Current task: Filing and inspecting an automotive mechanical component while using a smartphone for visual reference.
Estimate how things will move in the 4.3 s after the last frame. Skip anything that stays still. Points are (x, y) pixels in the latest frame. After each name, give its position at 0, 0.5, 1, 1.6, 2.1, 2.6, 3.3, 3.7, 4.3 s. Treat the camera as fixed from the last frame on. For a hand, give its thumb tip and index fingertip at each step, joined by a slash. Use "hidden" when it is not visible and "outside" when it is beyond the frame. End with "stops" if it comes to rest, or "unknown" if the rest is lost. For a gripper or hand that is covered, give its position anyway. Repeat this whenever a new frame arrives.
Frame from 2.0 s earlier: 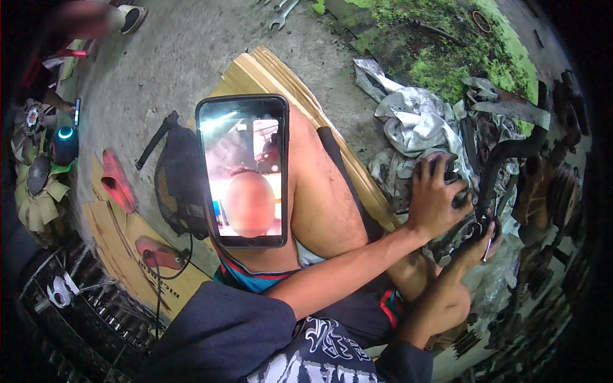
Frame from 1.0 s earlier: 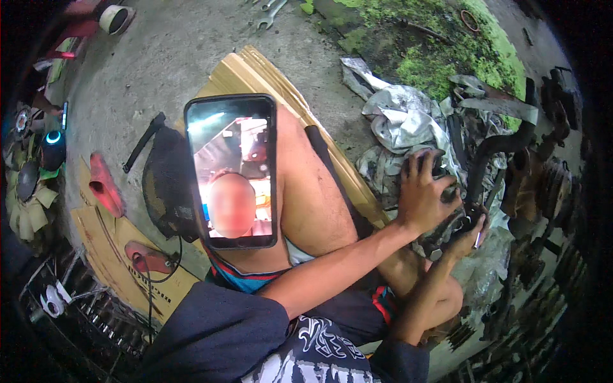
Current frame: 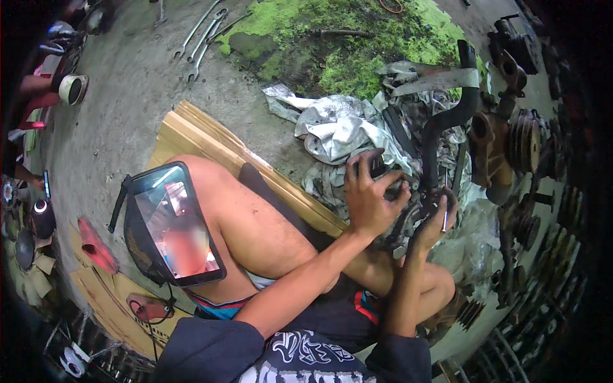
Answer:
long thin metal rod with flat head: (445, 216) (467, 222) (446, 217) (438, 226) (453, 224) (447, 217) (442, 196) (446, 200) (428, 241)
left hand: (406, 186)/(400, 175) (391, 176)/(390, 170) (389, 175)/(389, 172) (390, 177)/(390, 174) (390, 178)/(391, 174) (390, 177)/(390, 174) (384, 177)/(384, 174) stops
right hand: (445, 198)/(444, 189) (478, 222)/(463, 208) (435, 202)/(426, 204) (427, 207)/(427, 208) (430, 206)/(427, 209) (432, 201)/(427, 206) (433, 193)/(424, 193) (431, 197)/(423, 195) (415, 224)/(417, 217)

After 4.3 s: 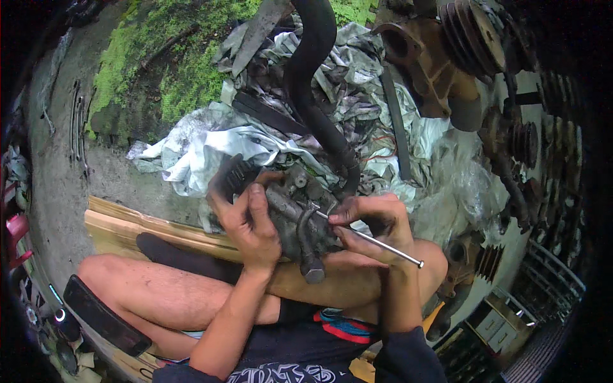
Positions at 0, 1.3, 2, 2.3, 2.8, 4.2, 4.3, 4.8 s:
black smartphone: (105, 319) (105, 319) (102, 334) (104, 312) (158, 326) (405, 148) (410, 151) (422, 173)
long thin metal rod with flat head: (367, 237) (365, 234) (139, 339) (133, 314) (232, 336) (393, 158) (395, 160) (475, 252)
grey metal pump with curved pipe and hose: (292, 211) (295, 208) (290, 179) (311, 171) (300, 182) (291, 191) (295, 190) (290, 196)
left hand: (257, 187)/(271, 176) (266, 181)/(274, 171) (277, 156)/(265, 145) (290, 143)/(282, 132) (276, 150)/(274, 144) (252, 156)/(252, 148) (254, 156)/(255, 148) (248, 163)/(251, 155)
right hand: (340, 222)/(339, 212) (327, 225)/(336, 210) (130, 347)/(124, 328) (129, 325)/(119, 302) (192, 334)/(224, 302) (380, 157)/(406, 151) (384, 154)/(410, 152) (489, 222)/(476, 198)

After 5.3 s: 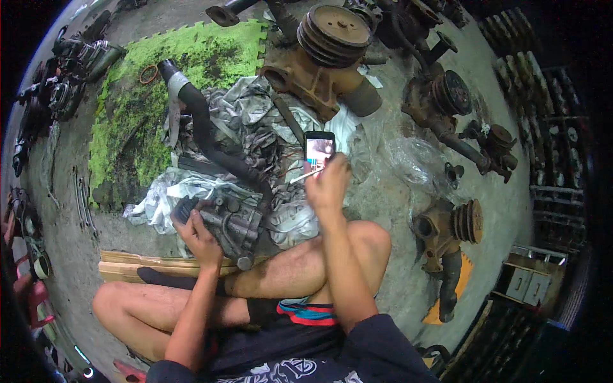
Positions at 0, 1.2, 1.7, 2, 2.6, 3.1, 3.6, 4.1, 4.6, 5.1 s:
black smartphone: (320, 155) (330, 121) (329, 125) (335, 121) (334, 118) (335, 121) (333, 129) stops
long thin metal rod with flat head: (318, 171) (353, 135) (348, 141) (353, 135) (354, 130) (362, 130) (261, 261) (241, 236) (280, 199) (271, 170)
grey metal pump with curved pipe and hose: (230, 226) (242, 216) (244, 214) (243, 213) (243, 216) (245, 215) (240, 221) (233, 222) (242, 222) (235, 225)
left hand: (193, 211)/(203, 204) (210, 200)/(211, 193) (210, 196)/(212, 191) (211, 195)/(215, 190) (209, 196)/(212, 190) (210, 196)/(214, 191) (210, 195)/(212, 189) (210, 195)/(211, 190) (215, 192)/(212, 191) (222, 209)/(215, 201)
right hand: (304, 168)/(328, 159) (331, 144)/(341, 123) (337, 129)/(351, 129) (342, 127)/(358, 120) (339, 121)/(361, 117) (343, 119)/(363, 116) (238, 246)/(231, 235) (233, 225)/(227, 213) (269, 198)/(263, 188) (254, 179)/(255, 179)

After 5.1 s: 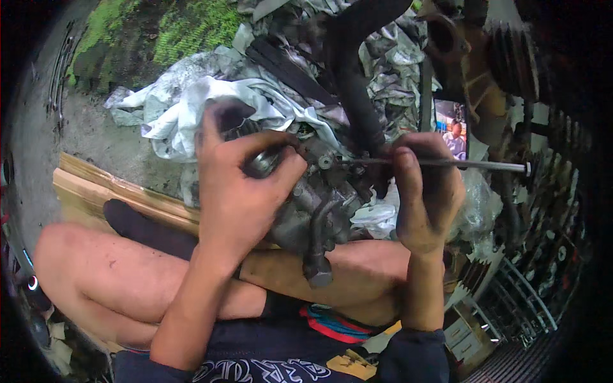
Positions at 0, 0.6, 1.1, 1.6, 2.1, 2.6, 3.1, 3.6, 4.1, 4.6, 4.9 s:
long thin metal rod with flat head: (431, 163) (394, 127) (373, 101) (371, 107) (349, 84) (371, 141) (363, 110) (380, 180) (387, 231) (400, 229) (400, 229)
grey metal pump with curved pipe and hose: (305, 196) (293, 196) (283, 201) (277, 200) (270, 201) (247, 201) (248, 184) (258, 168) (259, 177) (274, 185) (273, 190)
left hand: (292, 160)/(281, 139) (270, 145)/(275, 139) (262, 147)/(264, 146) (253, 143)/(255, 143) (253, 143)/(253, 143) (226, 131)/(226, 126) (234, 110)/(232, 114) (245, 105)/(243, 109) (248, 114)/(246, 118) (260, 124)/(260, 130) (257, 132)/(258, 132)
right hand: (392, 152)/(391, 154) (354, 138)/(354, 134) (334, 147)/(342, 138) (357, 132)/(362, 125) (338, 141)/(341, 133) (364, 183)/(359, 164) (348, 168)/(349, 151) (452, 168)/(443, 180) (386, 223)/(390, 211) (377, 228)/(396, 210) (381, 229)/(388, 210)

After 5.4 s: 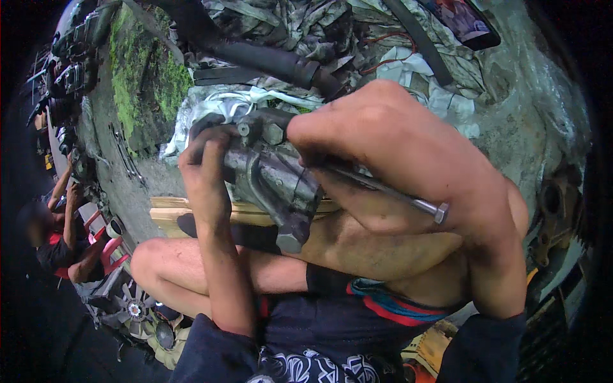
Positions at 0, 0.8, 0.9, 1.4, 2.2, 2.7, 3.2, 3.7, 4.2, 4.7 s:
long thin metal rod with flat head: (359, 178) (363, 193) (369, 187) (362, 153) (312, 141) (318, 113) (327, 69) (364, 136) (372, 183) (362, 172)
grey metal pump with curved pipe and hose: (268, 172) (276, 173) (278, 171) (279, 169) (278, 168) (279, 169) (284, 165) (277, 167) (282, 170) (286, 168)
left hand: (224, 132)/(238, 129) (233, 136)/(245, 134) (239, 138)/(250, 135) (255, 144)/(256, 132) (259, 137)/(253, 129) (261, 138)/(254, 130) (261, 141)/(257, 130) (259, 142)/(256, 132) stops
right hand: (322, 190)/(315, 167) (338, 181)/(318, 168) (342, 185)/(323, 172) (340, 161)/(329, 143) (281, 153)/(289, 132) (297, 131)/(293, 123) (304, 99)/(299, 105) (346, 151)/(324, 139) (354, 187)/(334, 169) (337, 177)/(319, 158)

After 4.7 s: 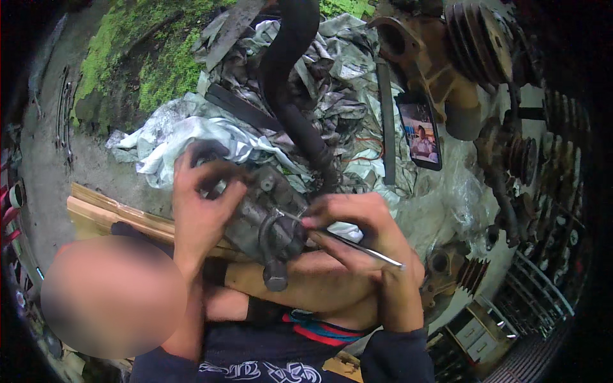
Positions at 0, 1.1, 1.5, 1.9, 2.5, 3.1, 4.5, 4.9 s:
long thin metal rod with flat head: (340, 239) (349, 236) (355, 236) (352, 238) (352, 237) (359, 239) hidden hidden
grey metal pump with curved pipe and hose: (257, 214) (256, 215) (251, 214) (253, 215) (257, 214) (256, 213) (270, 191) (266, 188)
dark flat metal file: (387, 123) (387, 123) (387, 123) (387, 123) (387, 123) (387, 123) (408, 107) (309, 209)
left hand: (235, 185)/(236, 175) (237, 183)/(236, 176) (233, 179)/(235, 175) (235, 178)/(237, 174) (239, 178)/(236, 170) (238, 180)/(234, 171) (269, 153)/(256, 139) (239, 141)/(238, 136)
right hand: (317, 238)/(310, 222) (328, 235)/(325, 219) (328, 238)/(324, 219) (330, 233)/(326, 220) (325, 232)/(325, 224) (331, 230)/(331, 217) (389, 151)/(405, 138) (327, 237)/(323, 203)

